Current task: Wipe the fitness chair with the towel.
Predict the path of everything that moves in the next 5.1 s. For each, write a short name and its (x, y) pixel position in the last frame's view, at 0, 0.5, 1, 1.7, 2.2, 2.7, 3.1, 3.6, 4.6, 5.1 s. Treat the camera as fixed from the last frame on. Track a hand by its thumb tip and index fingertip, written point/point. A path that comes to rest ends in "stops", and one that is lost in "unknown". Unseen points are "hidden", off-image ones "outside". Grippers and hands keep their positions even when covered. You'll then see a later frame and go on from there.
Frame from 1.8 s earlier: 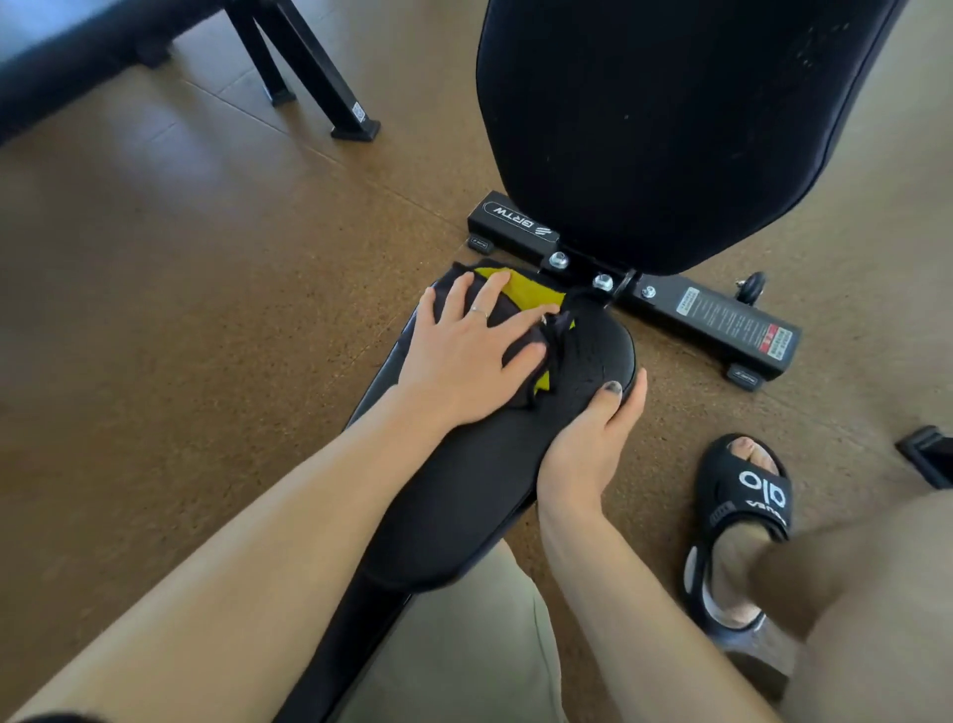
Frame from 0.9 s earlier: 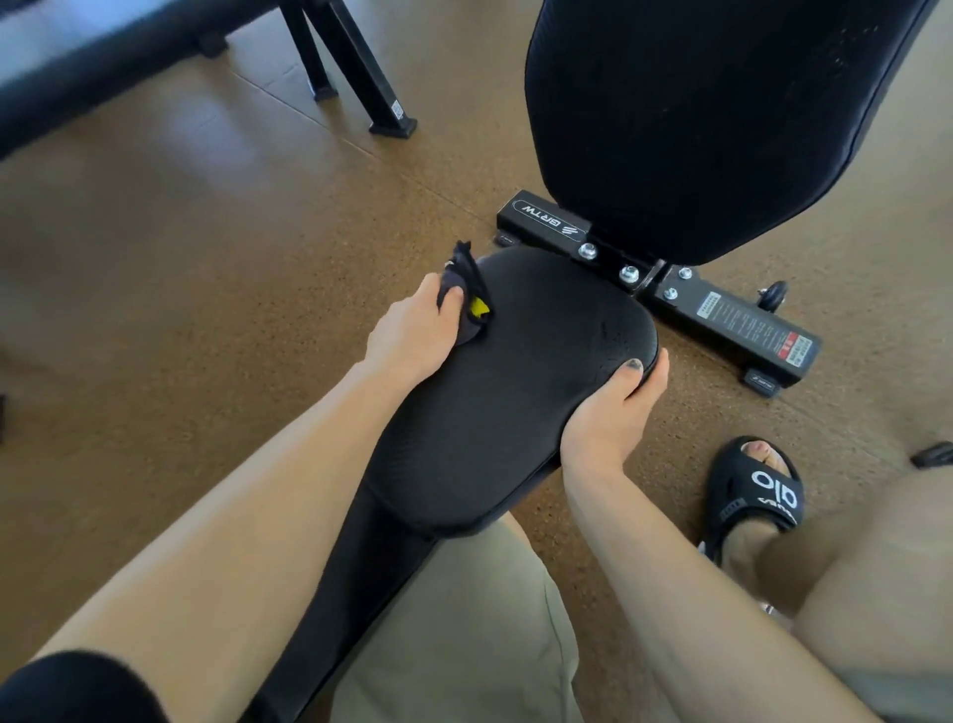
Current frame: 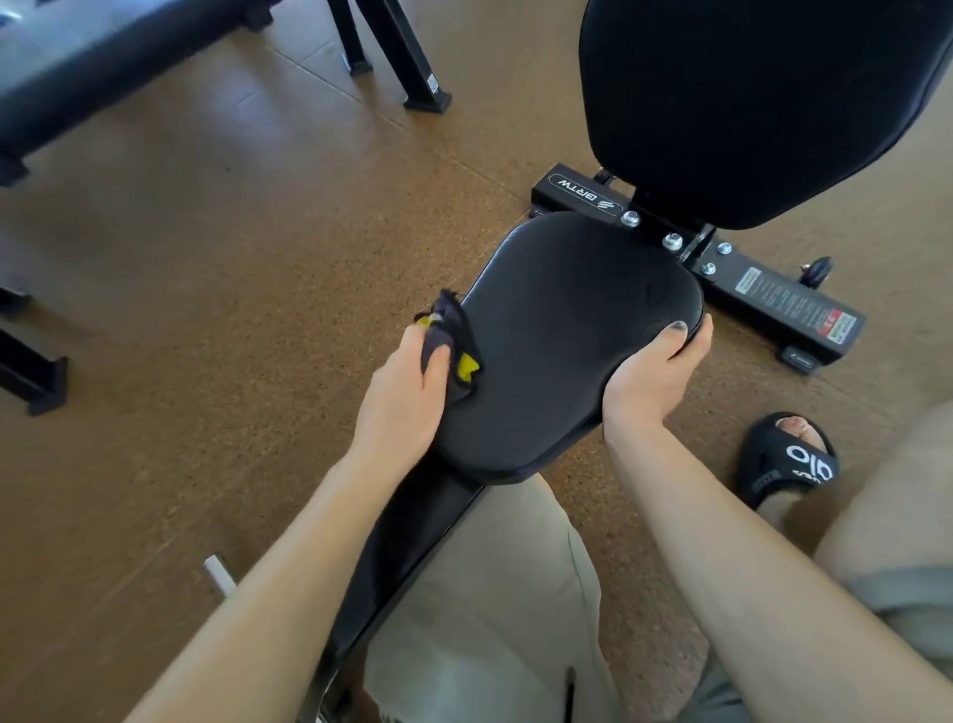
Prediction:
dark grey and yellow towel: (447, 347) (534, 407) (528, 413) (583, 380) (660, 284) (629, 348) (560, 399) (561, 393) (731, 83) outside
left hand: (437, 349)/(438, 350) (567, 437)/(563, 399) (545, 456)/(557, 399) (571, 429)/(605, 366) (715, 310)/(706, 288) (624, 405)/(665, 389) (537, 481)/(576, 451) (573, 448)/(593, 414) (744, 36)/(674, 62) outside
right hand: (686, 333)/(709, 321) (682, 331)/(706, 321) (701, 328)/(683, 328) (715, 339)/(665, 332) (749, 337)/(683, 316) (747, 347)/(699, 344) (702, 311)/(661, 343) (691, 308)/(673, 339) outside/(910, 11) unknown

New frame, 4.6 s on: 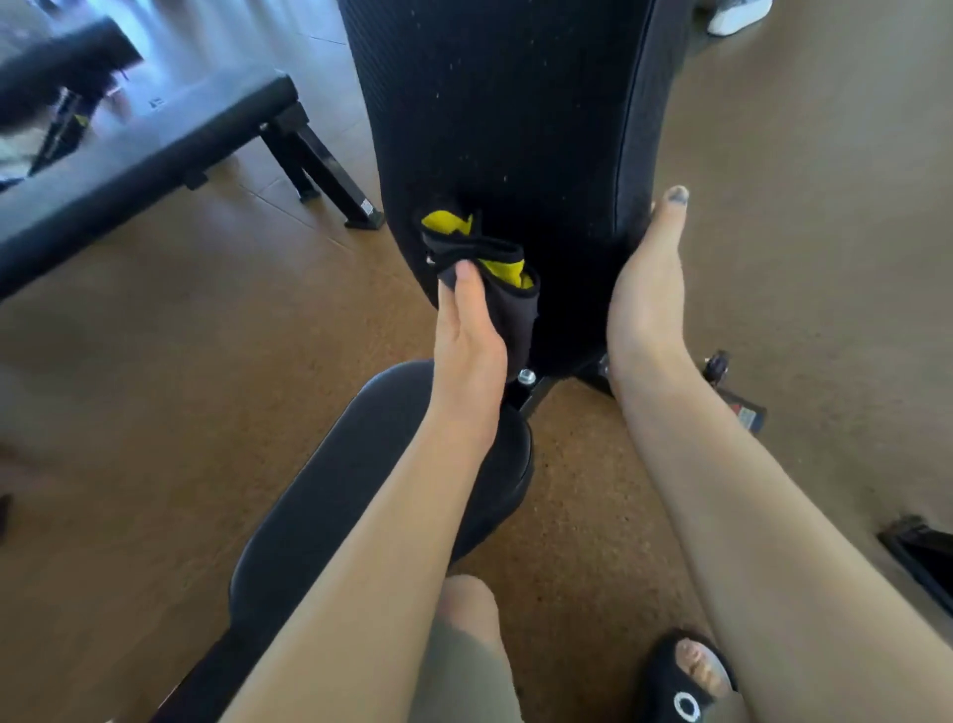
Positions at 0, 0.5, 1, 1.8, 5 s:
dark grey and yellow towel: (481, 283) (513, 224) (450, 239) (470, 202) hidden
left hand: (458, 263)/(444, 260) (556, 216)/(495, 153) (473, 246)/(443, 214) (513, 214)/(477, 158) unknown

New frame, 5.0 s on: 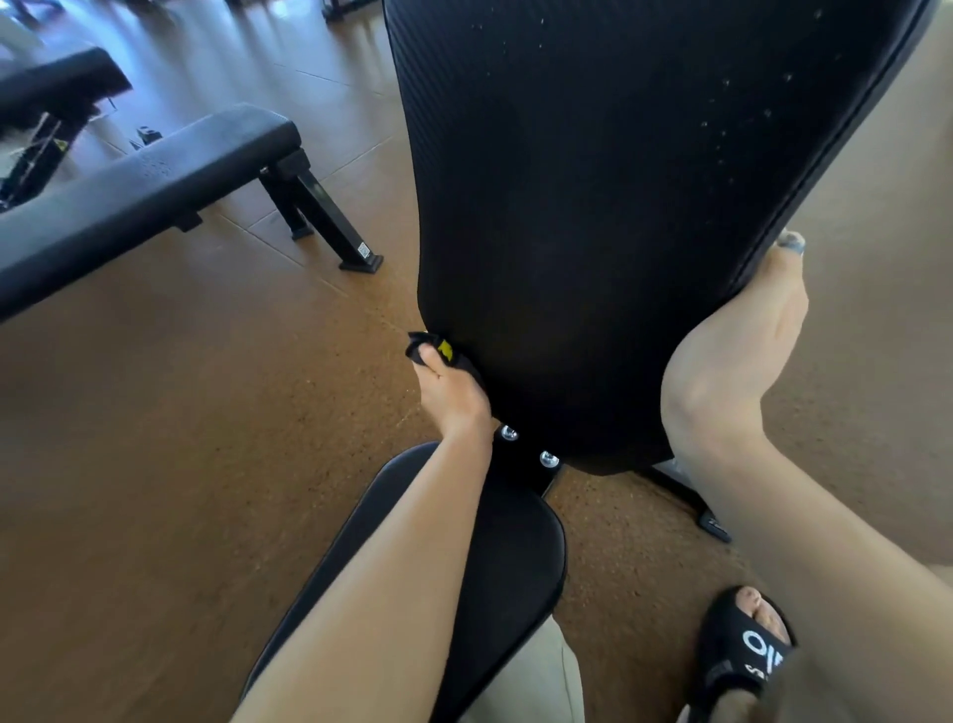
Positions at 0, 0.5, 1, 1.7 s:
dark grey and yellow towel: hidden hidden (618, 368) (570, 276)

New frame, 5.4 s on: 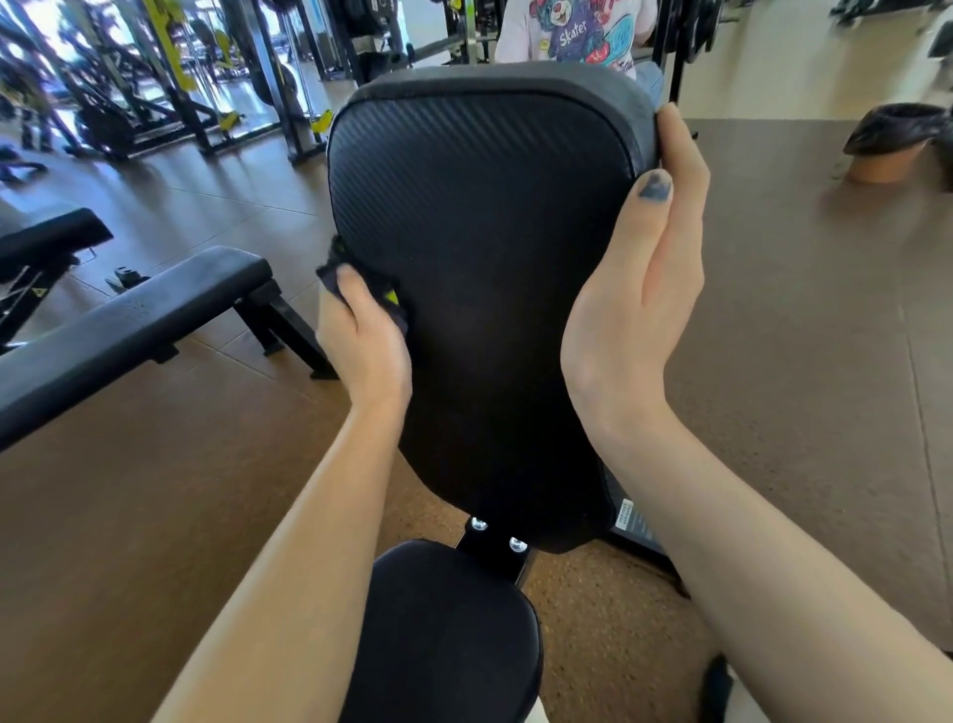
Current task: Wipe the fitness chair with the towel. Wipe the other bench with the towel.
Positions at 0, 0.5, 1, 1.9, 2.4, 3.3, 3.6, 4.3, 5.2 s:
dark grey and yellow towel: hidden hidden (414, 314) (567, 276) (553, 399) (575, 426) (621, 403) outside outside

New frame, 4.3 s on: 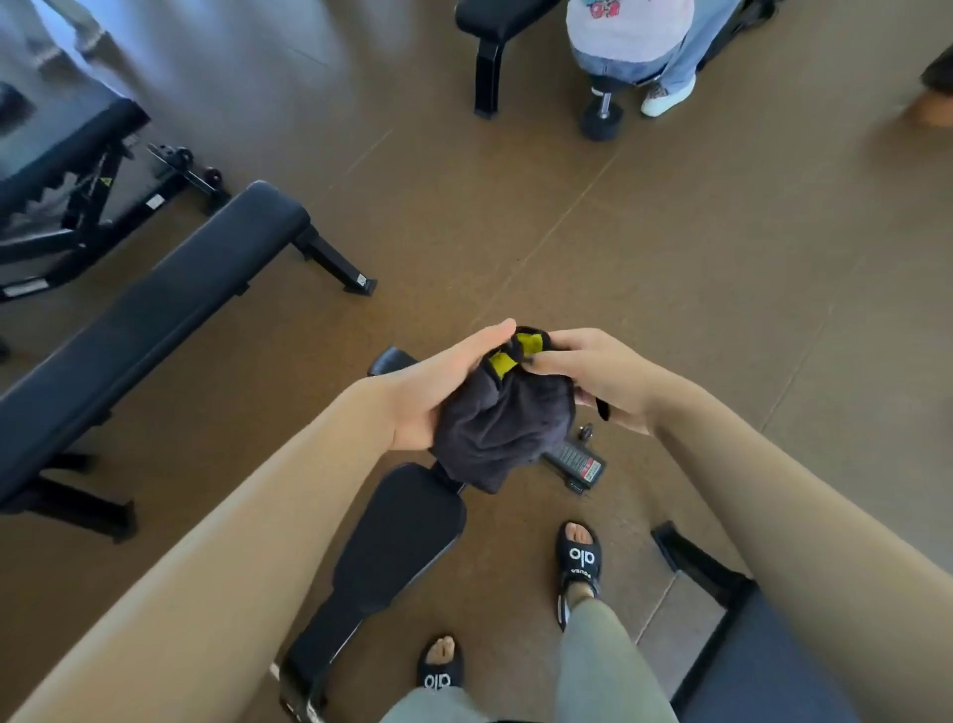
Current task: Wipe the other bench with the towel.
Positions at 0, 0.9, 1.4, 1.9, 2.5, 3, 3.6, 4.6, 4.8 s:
dark grey and yellow towel: (503, 407) (497, 234) (548, 92) (468, 48) (322, 25) (254, 61) (274, 206) (273, 207) (266, 203)
left hand: (517, 328)/(550, 381) (457, 201)/(485, 215) (516, 72)/(528, 91) (440, 41)/(445, 53) (287, 18)/(292, 22) (237, 118)/(235, 128) (256, 241)/(246, 258) (260, 249)/(247, 260) (261, 247)/(248, 258)
right hand: (526, 367)/(511, 363) (499, 218)/(491, 223) (561, 72)/(535, 71) (474, 30)/(456, 37) (324, 16)/(319, 29) (245, 55)/(238, 55) (264, 216)/(254, 217) (265, 209)/(252, 211) (257, 208)/(244, 208)

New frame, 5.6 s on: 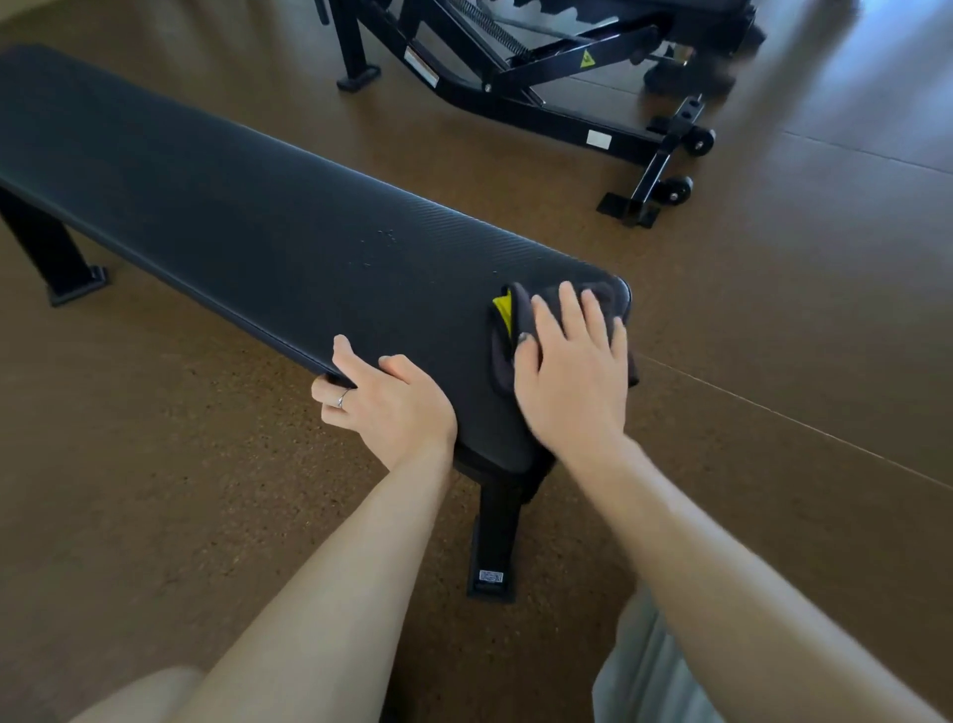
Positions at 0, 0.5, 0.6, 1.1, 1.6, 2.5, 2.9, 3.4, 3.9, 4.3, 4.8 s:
dark grey and yellow towel: (558, 337) (571, 305) (572, 329) (588, 293) (573, 314) (503, 381) (521, 295) (468, 357) (439, 380) (491, 425) (473, 402)
left hand: (381, 363)/(345, 340) (381, 362)/(345, 338) (382, 363)/(345, 339) (382, 362)/(346, 337) (379, 360)/(345, 337) (390, 364)/(355, 342) (331, 336)/(315, 329) (368, 294)/(362, 309) (351, 290)/(357, 315) (351, 287)/(352, 317) (341, 280)/(349, 309)
right hand: (534, 334)/(541, 298) (577, 293)/(587, 265) (570, 329)/(590, 295) (604, 283)/(627, 255) (584, 308)/(603, 278) (464, 371)/(487, 336) (492, 266)/(514, 238) (439, 328)/(464, 300) (380, 385)/(393, 348) (445, 431)/(462, 390) (424, 414)/(452, 362)

